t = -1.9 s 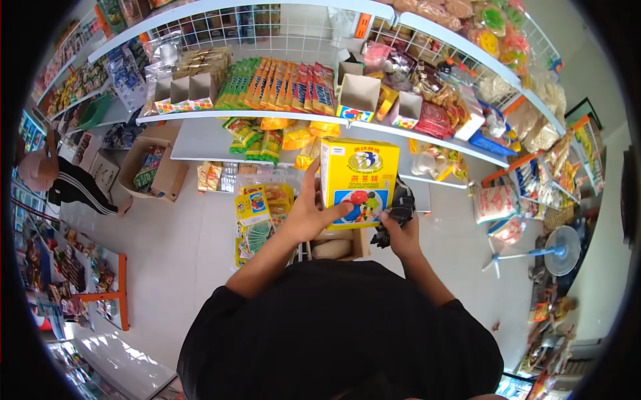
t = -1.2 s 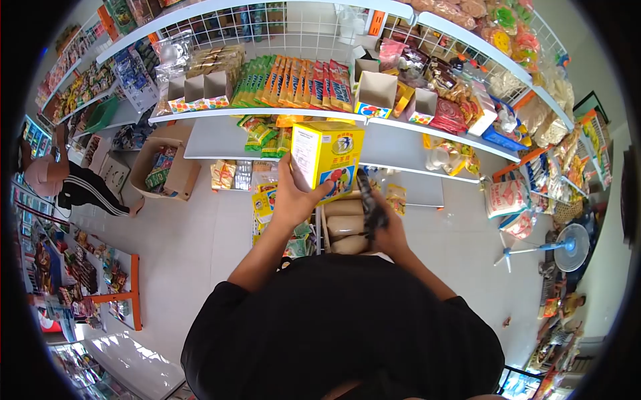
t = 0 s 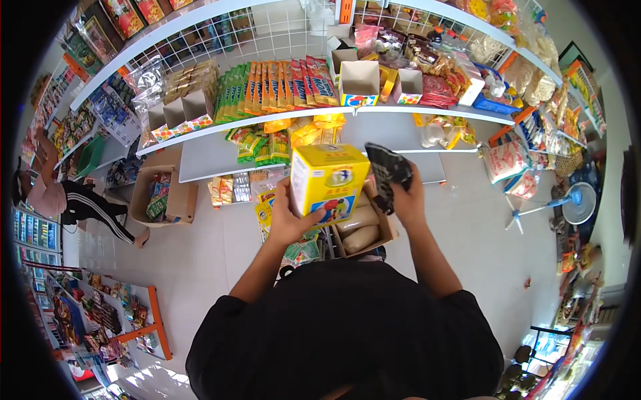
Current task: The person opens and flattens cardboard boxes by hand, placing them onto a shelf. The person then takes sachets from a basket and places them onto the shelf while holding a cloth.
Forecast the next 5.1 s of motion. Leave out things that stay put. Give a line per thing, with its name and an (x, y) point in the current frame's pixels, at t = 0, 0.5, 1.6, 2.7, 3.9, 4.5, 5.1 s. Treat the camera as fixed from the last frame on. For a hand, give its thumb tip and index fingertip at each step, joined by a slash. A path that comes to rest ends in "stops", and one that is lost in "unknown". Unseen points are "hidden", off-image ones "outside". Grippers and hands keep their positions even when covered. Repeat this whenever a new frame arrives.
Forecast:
yellow cardboard box with swallow logo: (329, 183) (340, 190) (304, 192) (339, 213) (346, 223) (339, 226) (340, 223)
black checked cloth: (388, 174) (390, 178) (376, 210) hidden hidden hidden hidden
left hand: (324, 212)/(299, 178) (326, 220)/(318, 181) (300, 215)/(284, 199) (329, 225)/(322, 188) (327, 215)/(330, 198) (323, 208)/(323, 202) (325, 210)/(323, 206)
right hand: (389, 189)/(393, 161) (388, 175)/(387, 161) (368, 214)/(379, 205) (344, 212)/(337, 159) (338, 209)/(336, 203) (332, 200)/(333, 197) (334, 201)/(335, 200)

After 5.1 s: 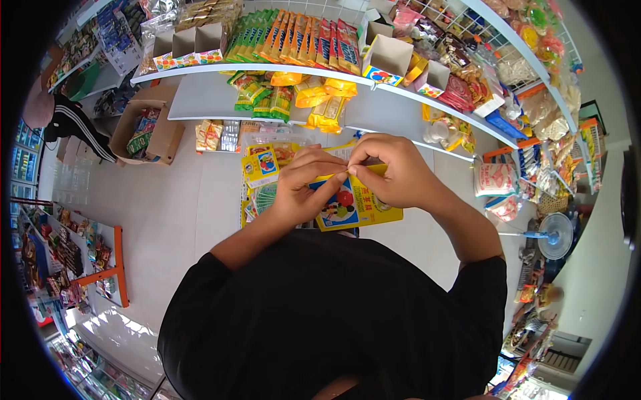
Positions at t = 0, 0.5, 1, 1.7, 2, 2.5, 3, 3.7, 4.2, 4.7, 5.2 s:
yellow cardboard box with swallow logo: (357, 194) (352, 174) (376, 166) (397, 160) (412, 161) (444, 173) (413, 178) (386, 126) (366, 92) (363, 86) hidden
left hand: (342, 177)/(341, 172) (317, 160)/(319, 149) (353, 203)/(357, 147) (397, 189)/(371, 147) (407, 189)/(391, 145) (421, 188)/(412, 153) (379, 185)/(382, 187) (324, 180)/(321, 179) (353, 186)/(343, 176) (352, 181)/(342, 173) (280, 168)/(247, 163)
right hand: (356, 169)/(357, 167) (370, 179)/(373, 115) (398, 192)/(399, 130) (406, 182)/(423, 135) (419, 180)/(435, 136) (456, 195)/(455, 151) (434, 195)/(428, 159) (395, 134)/(400, 114) (371, 91)/(376, 85) (364, 89)/(367, 78) (349, 200)/(338, 179)

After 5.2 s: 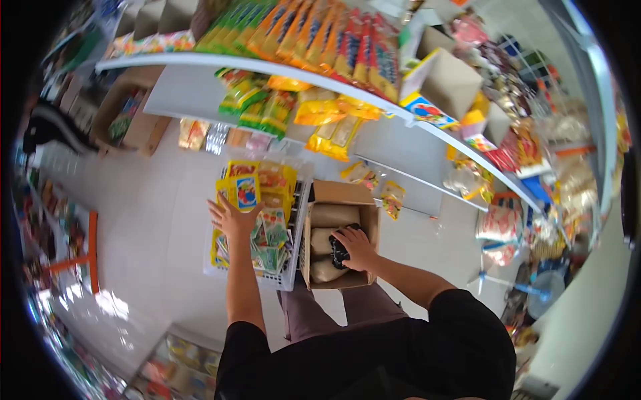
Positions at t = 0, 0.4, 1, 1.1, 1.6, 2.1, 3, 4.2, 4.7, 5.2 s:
yellow cardboard box with swallow logo: (239, 192) (240, 189) (295, 211) (333, 236) (391, 225) (392, 264) (426, 306) (441, 260) (444, 227) (475, 281)
black checked cloth: (344, 249) (343, 261) (407, 328) (407, 352) (431, 332) (492, 346) (536, 370) (581, 326) (507, 335) (536, 399)
left hand: (261, 207)/(218, 194) (261, 208)/(220, 184) (253, 249)/(287, 220) (286, 301)/(327, 242) (384, 311)/(371, 223) (414, 345)/(410, 249) (396, 382)/(458, 301) (448, 340)/(434, 248) (445, 296)/(442, 257) (485, 369)/(494, 260)
right hand: (343, 260)/(334, 234) (346, 265)/(344, 249) (401, 325)/(432, 290) (375, 367)/(440, 304) (426, 320)/(439, 283) (442, 354)/(486, 334) (535, 363)/(542, 309) (595, 294)/(596, 264) (452, 337)/(505, 336) (496, 396)/outside

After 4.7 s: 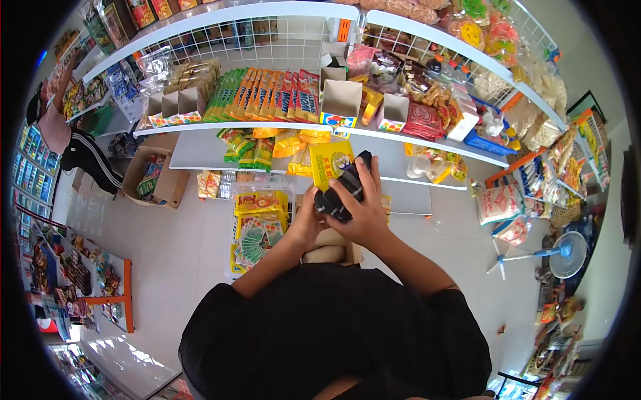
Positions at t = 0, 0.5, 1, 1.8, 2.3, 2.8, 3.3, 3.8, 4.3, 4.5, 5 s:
yellow cardboard box with swallow logo: (333, 170) (338, 180) (327, 206) (319, 182) (319, 178) (327, 191) (317, 181) (347, 167) (331, 170) (337, 178) (321, 192)
black checked cloth: (344, 189) (373, 215) (362, 196) (369, 227) (345, 205) (370, 195) (379, 217) (385, 198) (380, 198) (368, 191) (350, 204)
left hand: (310, 185)/(327, 182) (309, 192)/(301, 150) (304, 182)/(324, 181) (302, 169)/(306, 167) (309, 179)/(306, 178) (309, 180)/(310, 172) (288, 168)/(306, 160) (323, 175)/(332, 171) (329, 193)/(296, 164) (335, 212)/(310, 170) (319, 226)/(335, 223)
right hand: (329, 212)/(330, 183) (345, 224)/(359, 216) (348, 206)/(358, 160) (362, 223)/(364, 195) (324, 237)/(327, 196) (362, 191)/(368, 172) (373, 209)/(370, 184) (374, 212)/(393, 176) (376, 215)/(386, 179) (367, 192)/(380, 160) (345, 208)/(338, 177)

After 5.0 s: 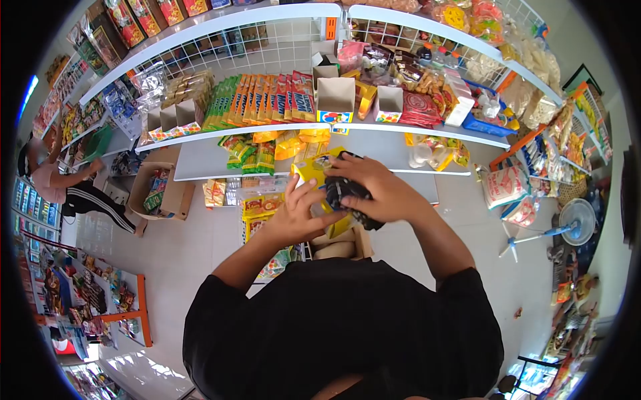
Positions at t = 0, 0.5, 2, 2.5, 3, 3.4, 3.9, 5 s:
yellow cardboard box with swallow logo: (322, 187) (346, 215) (378, 180) (346, 145) (335, 132) (337, 130) (341, 131) (336, 135)
black checked cloth: (351, 195) (393, 167) (325, 218) (335, 223) (340, 225) (341, 220) (336, 223) (328, 238)
left hand: (323, 220)/(339, 216) (324, 244)/(341, 226) (320, 216)/(315, 213) (331, 230)/(328, 225) (337, 234)/(333, 229) (339, 230)/(335, 225) (334, 232)/(330, 227) (280, 235)/(265, 223)
right hand: (347, 200)/(336, 170) (388, 154)/(397, 151) (386, 180)/(401, 175) (352, 145)/(351, 128) (340, 134)/(334, 118) (343, 135)/(335, 118) (346, 133)/(339, 116) (332, 243)/(336, 230)

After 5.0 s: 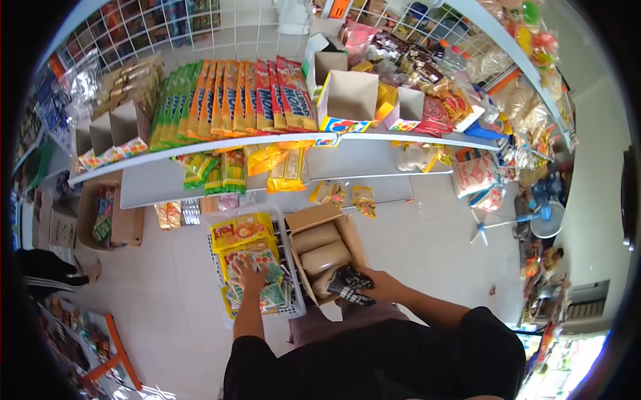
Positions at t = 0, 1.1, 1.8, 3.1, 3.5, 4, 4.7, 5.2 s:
black checked cloth: (351, 285) (348, 309) (316, 371) (139, 280) (193, 310) (164, 285) (90, 234) (231, 285)
green and white sachets with fruit print: (243, 263) (233, 260) (288, 357) (122, 245) (130, 272) (122, 311) (105, 179) (138, 226)
left hand: (268, 270)/(245, 257) (233, 265)/(227, 259) (295, 362)/(314, 340) (112, 237)/(133, 221) (117, 270)/(135, 246) (123, 306)/(122, 291) (95, 183)/(117, 166) (135, 237)/(148, 217)
right hand: (358, 292)/(356, 273) (354, 319)/(361, 298) (296, 385)/(326, 361) (140, 303)/(131, 265) (189, 317)/(191, 289) (167, 293)/(158, 277) (92, 256)/(94, 220) (224, 289)/(238, 283)

